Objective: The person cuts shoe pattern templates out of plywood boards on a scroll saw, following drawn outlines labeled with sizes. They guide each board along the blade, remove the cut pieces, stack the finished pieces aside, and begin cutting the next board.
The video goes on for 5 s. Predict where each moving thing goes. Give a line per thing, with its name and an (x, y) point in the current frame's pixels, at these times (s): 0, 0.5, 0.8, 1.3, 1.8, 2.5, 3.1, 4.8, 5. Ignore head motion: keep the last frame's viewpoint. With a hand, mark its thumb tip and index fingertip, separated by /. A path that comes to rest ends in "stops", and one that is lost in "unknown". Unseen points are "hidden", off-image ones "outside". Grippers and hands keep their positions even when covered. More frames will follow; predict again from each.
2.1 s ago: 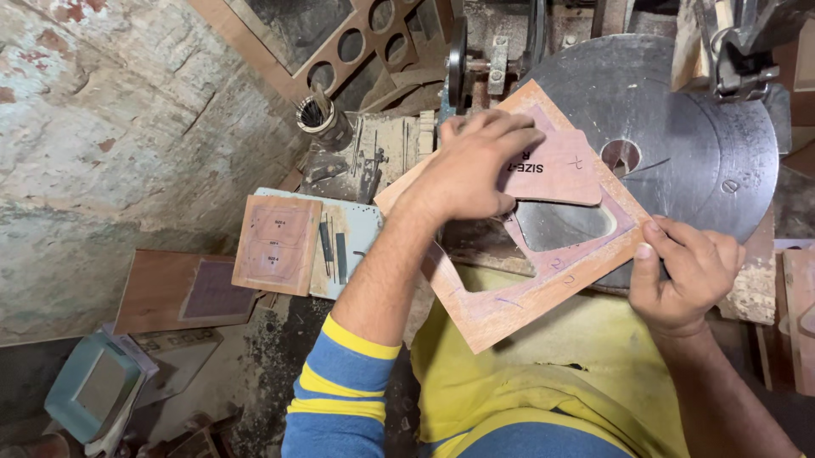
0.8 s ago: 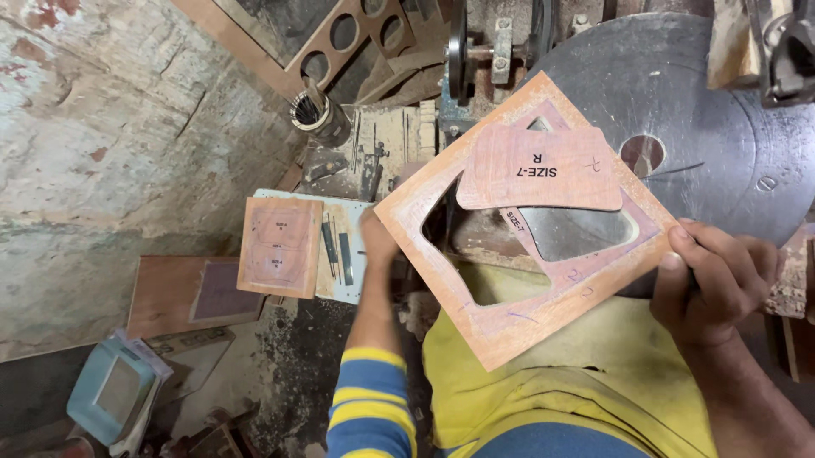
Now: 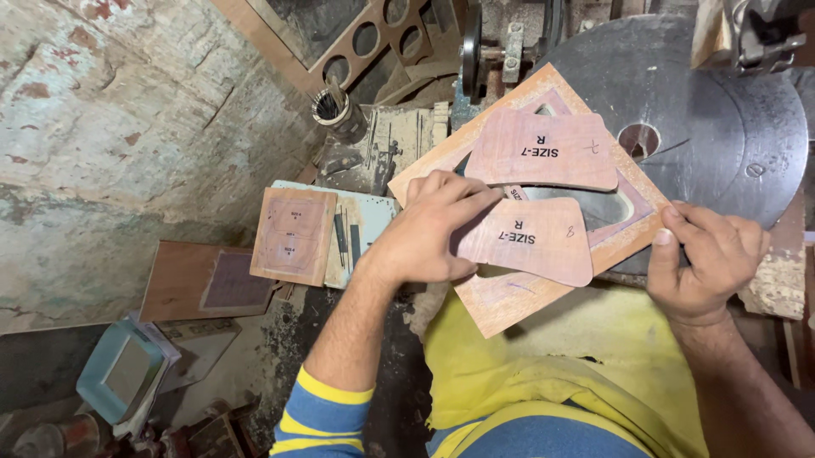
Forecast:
plywood frame with two cut-out holes: (525, 200) (530, 199) (529, 203) (578, 293) (765, 353) outside outside hidden hidden
left hand: (467, 271)/(499, 194) (455, 278)/(444, 235) (481, 300)/(476, 262) (490, 379)/(495, 328) (647, 380)/(648, 340) (592, 340)/(587, 328) (604, 344)/(596, 331) (328, 280)/(310, 292) (313, 272)/(309, 284)
right hand: (662, 233)/(665, 218) (665, 225)/(667, 214) (662, 241)/(675, 228) (733, 368)/(706, 339) outside outside outside unknown

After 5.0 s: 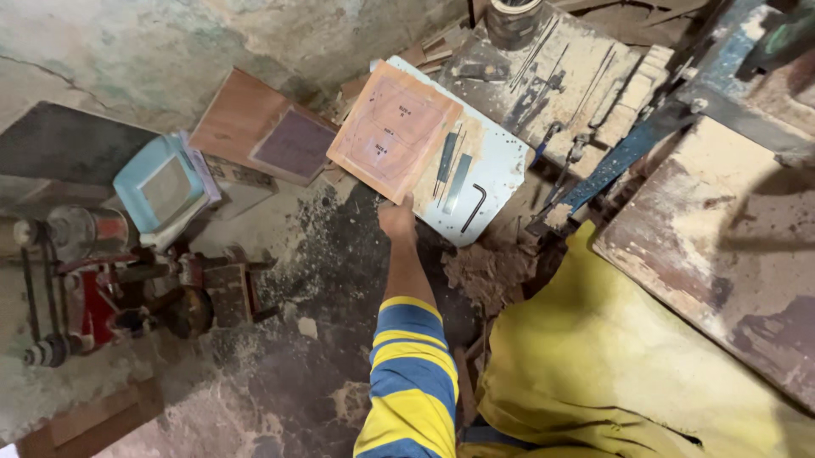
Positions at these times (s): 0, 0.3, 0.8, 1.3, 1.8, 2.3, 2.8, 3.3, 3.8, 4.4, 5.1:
plywood board with SIZE-6 outlines: (393, 131) (393, 132) (436, 109) (793, 203) outside outside outside outside outside outside outside
left hand: (412, 180)/(399, 189) (388, 167)/(394, 178) (430, 202)/(436, 200) (677, 338)/(697, 331) outside outside outside outside outside outside outside

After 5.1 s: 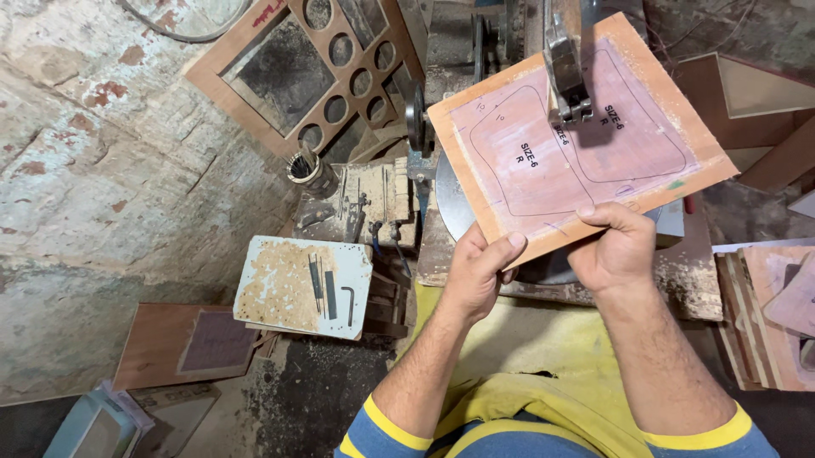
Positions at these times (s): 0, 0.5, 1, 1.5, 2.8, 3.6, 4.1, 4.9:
plywood board with SIZE-6 outlines: (577, 139) (580, 139) (575, 137) (573, 149) (557, 167) (548, 167) (556, 165) (563, 162)
left hand: (516, 238)/(517, 222) (515, 238)/(517, 223) (513, 235)/(515, 223) (502, 230)/(501, 226) (563, 174)/(547, 145) (560, 174)/(552, 157) (536, 208)/(519, 165) (543, 237)/(516, 175)
right hand: (588, 211)/(581, 159) (597, 219)/(572, 158) (588, 214)/(573, 155) (667, 202)/(659, 180) (569, 37)/(574, 43) (594, 192)/(578, 174) (564, 50)/(571, 50) (642, 225)/(677, 166)

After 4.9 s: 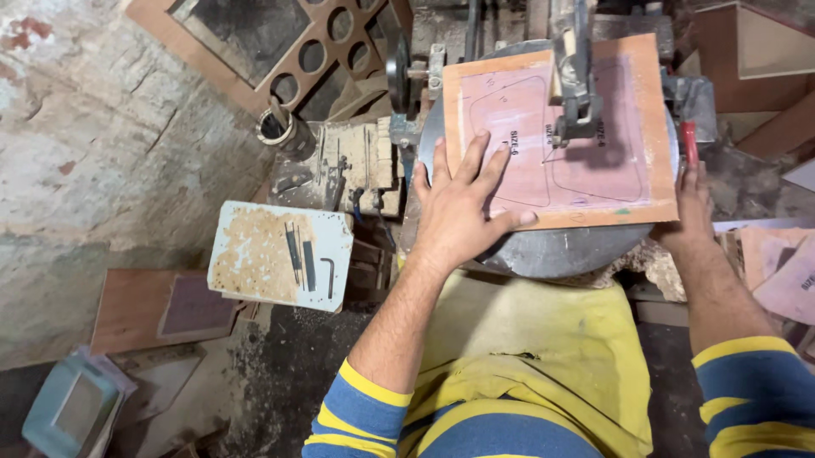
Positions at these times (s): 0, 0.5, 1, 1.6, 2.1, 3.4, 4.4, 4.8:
plywood board with SIZE-6 outlines: (558, 137) (557, 140) (565, 142) (569, 141) (572, 136) (564, 126) (566, 115) (566, 108)
left hand: (529, 222)/(504, 150) (527, 238)/(504, 147) (513, 245)/(508, 143) (528, 240)/(513, 142) (525, 236)/(514, 139) (531, 229)/(509, 134) (529, 218)/(509, 123) (529, 213)/(510, 117)
right hand: (635, 204)/(681, 140) (689, 164)/(712, 134) (567, 243)/(624, 154) (579, 241)/(635, 148) (578, 239)/(632, 149) (587, 226)/(636, 132) (583, 216)/(632, 121) (584, 211)/(636, 121)

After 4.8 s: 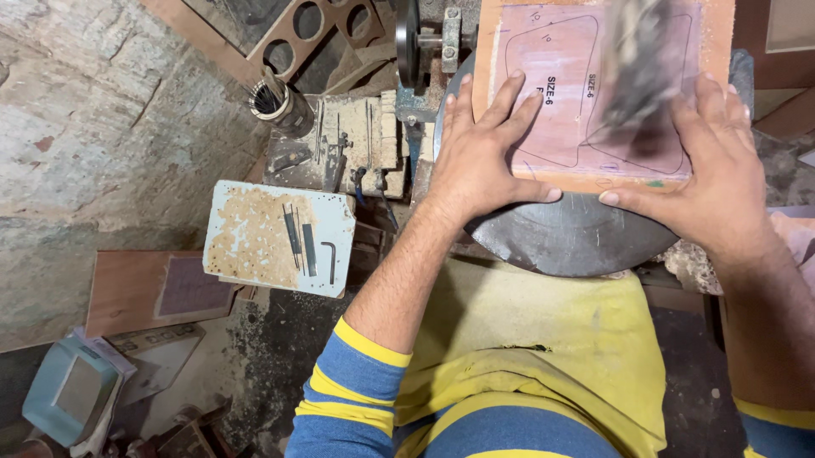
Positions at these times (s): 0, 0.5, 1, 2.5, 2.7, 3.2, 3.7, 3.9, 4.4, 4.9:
plywood board with SIZE-6 outlines: (601, 88) (599, 83) (600, 80) (565, 89) (558, 90) (536, 108) (513, 126) (506, 133) (504, 148) (502, 152)
left hand: (552, 205)/(536, 97) (552, 199)/(536, 90) (553, 197)/(535, 86) (545, 188)/(510, 118) (531, 181)/(509, 126) (528, 211)/(509, 156) (422, 153)/(398, 118) (421, 170)/(417, 150) (428, 205)/(428, 198) (429, 215)/(432, 201)
right hand: (611, 203)/(679, 105) (608, 196)/(668, 112) (611, 197)/(678, 94) (575, 194)/(628, 124) (573, 190)/(626, 121) (578, 190)/(611, 131) (588, 188)/(601, 126) (595, 188)/(600, 119) (610, 162)/(596, 116) (611, 157)/(600, 111)

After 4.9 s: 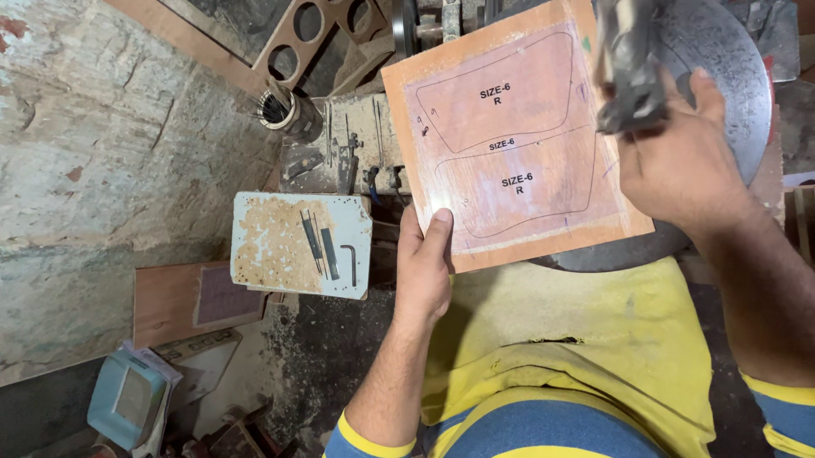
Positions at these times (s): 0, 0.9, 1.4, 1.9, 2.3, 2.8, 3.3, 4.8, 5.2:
plywood board with SIZE-6 outlines: (512, 140) (514, 137) (517, 136) (517, 132) (517, 131) (517, 127) (517, 124) (522, 113) (523, 110)
left hand: (441, 213)/(443, 197) (444, 214)/(447, 199) (448, 215)/(450, 201) (448, 211)/(453, 200) (450, 210)/(452, 202) (451, 206)/(451, 195) (452, 202)/(450, 190) (457, 193)/(455, 184) (458, 191)/(456, 182)
right hand: (630, 135)/(615, 86) (632, 125)/(613, 66) (634, 123)/(611, 91) (627, 114)/(605, 62) (633, 119)/(612, 87) (625, 111)/(606, 76) (631, 108)/(612, 65) (637, 95)/(617, 35) (630, 88)/(608, 50)

